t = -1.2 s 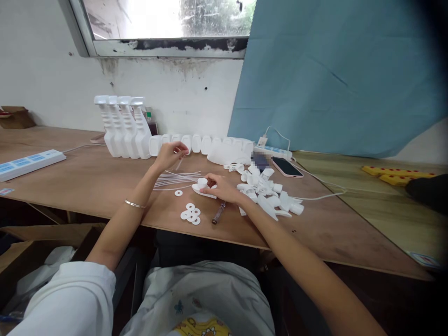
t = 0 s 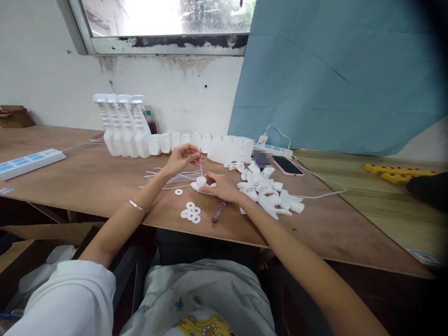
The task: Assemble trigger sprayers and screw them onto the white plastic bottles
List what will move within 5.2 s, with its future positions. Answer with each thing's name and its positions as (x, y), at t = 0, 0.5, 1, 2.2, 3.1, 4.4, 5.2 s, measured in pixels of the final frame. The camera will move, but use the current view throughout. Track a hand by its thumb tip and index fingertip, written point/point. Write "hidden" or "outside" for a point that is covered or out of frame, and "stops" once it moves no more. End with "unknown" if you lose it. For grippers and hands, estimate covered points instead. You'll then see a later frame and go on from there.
white trigger sprayer head: (202, 185) (202, 185) (201, 185) (201, 185) (213, 168) (262, 152) (237, 156)
thin white dip tube: (202, 165) (201, 165) (201, 163) (200, 162) (180, 132) (217, 139) (213, 154)
white plastic bottle: (154, 145) (154, 145) (154, 145) (154, 145) (156, 144) hidden (164, 148)
left hand: (202, 155)/(199, 154) (202, 156)/(199, 155) (206, 173)/(201, 170) (205, 180)/(199, 174) (159, 153)/(153, 135) unknown
right hand: (200, 189)/(201, 182) (200, 189)/(201, 182) (200, 188)/(201, 179) (200, 189)/(202, 183) (209, 172)/(213, 168) (254, 147)/(260, 147) (226, 157)/(234, 151)

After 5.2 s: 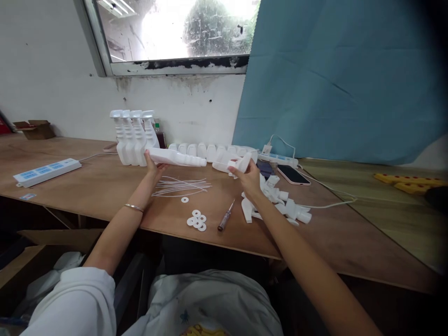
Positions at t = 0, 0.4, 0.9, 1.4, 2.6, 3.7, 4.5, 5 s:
white trigger sprayer head: (242, 165) (232, 171) (230, 172) (232, 172) (240, 170) stops
white plastic bottle: (171, 158) (186, 162) (185, 162) (187, 161) (193, 158) (194, 156) (195, 162) (199, 161)
left hand: (146, 150)/(156, 154) (160, 152)/(169, 155) (159, 153)/(169, 154) (163, 155)/(173, 154) (175, 155)/(171, 154) (178, 162)/(172, 155) (178, 160)/(176, 155) (183, 162)/(179, 153)
right hand: (231, 167)/(238, 160) (222, 175)/(227, 168) (221, 177)/(225, 169) (221, 175)/(228, 169) (226, 172)/(232, 167) (230, 165)/(232, 168) (229, 170)/(234, 166) (233, 164)/(236, 167)

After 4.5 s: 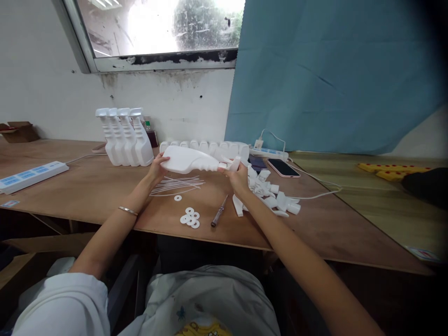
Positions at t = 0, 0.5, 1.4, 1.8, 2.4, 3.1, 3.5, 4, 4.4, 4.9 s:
white trigger sprayer head: (233, 165) (235, 164) (227, 164) (228, 166) (229, 165) (225, 164) (234, 164) (240, 161) (253, 156) (245, 157)
white plastic bottle: (186, 160) (191, 158) (186, 160) (185, 160) (184, 159) (186, 165) (191, 167) (192, 164) (203, 169) (195, 157)
right hand: (220, 166)/(225, 162) (224, 160)/(227, 163) (217, 168)/(222, 167) (215, 166)/(217, 168) (218, 163)/(218, 169) (213, 168)/(217, 158) (215, 167)/(225, 155) (222, 163)/(228, 154) (234, 156)/(238, 154) (222, 162)/(229, 149)

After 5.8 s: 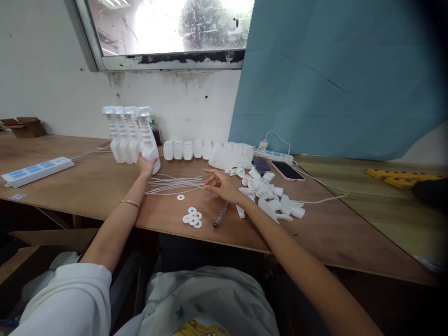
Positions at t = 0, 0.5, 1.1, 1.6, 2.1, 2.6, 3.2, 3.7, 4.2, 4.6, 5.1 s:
white ring washer: (181, 197) (181, 197) (181, 197) (181, 197) (181, 197) (181, 197) (181, 197) (185, 193) (187, 188) (188, 188) (187, 192)
left hand: (157, 157)/(146, 153) (157, 164)/(142, 156) (155, 162)/(149, 156) (157, 165)/(155, 162) (162, 167)/(158, 160) (169, 169)/(169, 168) (178, 198)/(183, 191) (185, 193)/(186, 191) (187, 187)/(186, 187) (188, 184)/(187, 184) (194, 178)/(191, 180)
right hand: (205, 187)/(204, 171) (205, 189)/(203, 176) (205, 190)/(203, 178) (205, 191)/(202, 181) (205, 191)/(202, 182) (226, 179)/(222, 175) (239, 182)/(240, 176) (244, 180)/(243, 177) (245, 179)/(244, 178) (240, 175)/(246, 168) (220, 174)/(219, 170)

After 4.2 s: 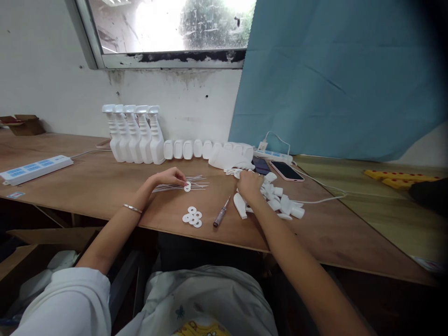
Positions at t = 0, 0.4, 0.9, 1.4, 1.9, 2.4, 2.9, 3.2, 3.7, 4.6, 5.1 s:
white trigger sprayer head: hidden hidden (215, 173) (206, 185) (207, 186) (208, 185) (204, 186) (206, 188) (204, 186) (202, 183) (202, 182)
white ring washer: (188, 184) (189, 181) (193, 177) (199, 179) hidden hidden hidden hidden hidden hidden hidden
left hand: (186, 187)/(186, 187) (188, 183)/(187, 184) (194, 178)/(191, 179) (200, 181)/(194, 183) (202, 187)/(199, 190) (205, 185)/(202, 184) (207, 184)/(203, 182) (207, 189)/(206, 186) (207, 183)/(204, 182) (205, 191)/(203, 183) (206, 189)/(202, 184)
right hand: (245, 179)/(243, 178) (240, 174)/(245, 168) (220, 174)/(219, 169) (205, 183)/(204, 184) (203, 192)/(202, 184) (201, 192)/(206, 181) (199, 192)/(205, 183) (219, 198)/(221, 186) (237, 192)/(233, 188) (205, 187)/(205, 185) (207, 186)/(205, 184)

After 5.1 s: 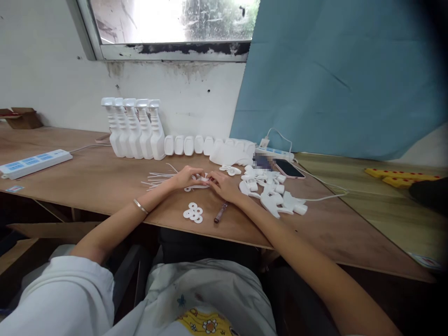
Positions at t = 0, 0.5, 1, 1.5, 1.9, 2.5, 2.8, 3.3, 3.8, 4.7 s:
white ring washer: (188, 189) (188, 189) (188, 189) (188, 189) (195, 198) stops
thin white dip tube: hidden hidden hidden hidden hidden (189, 166) (180, 155) (195, 170) (198, 163) (199, 163)
left hand: (206, 185)/(202, 181) (206, 187)/(204, 180) (206, 187)/(206, 179) (191, 182)/(195, 163) (192, 191)/(201, 175) (182, 165)/(181, 167) (179, 144)/(176, 146) (193, 158)/(192, 154) (199, 170)/(201, 168) (206, 174)/(206, 172)
right hand: (207, 183)/(206, 181) (207, 185)/(207, 177) (207, 185)/(206, 178) (211, 181)/(211, 173) (212, 180)/(212, 173) (211, 181)/(210, 173) (210, 182)/(210, 173) (209, 181)/(209, 173) (209, 181)/(209, 173) (204, 184)/(205, 176)

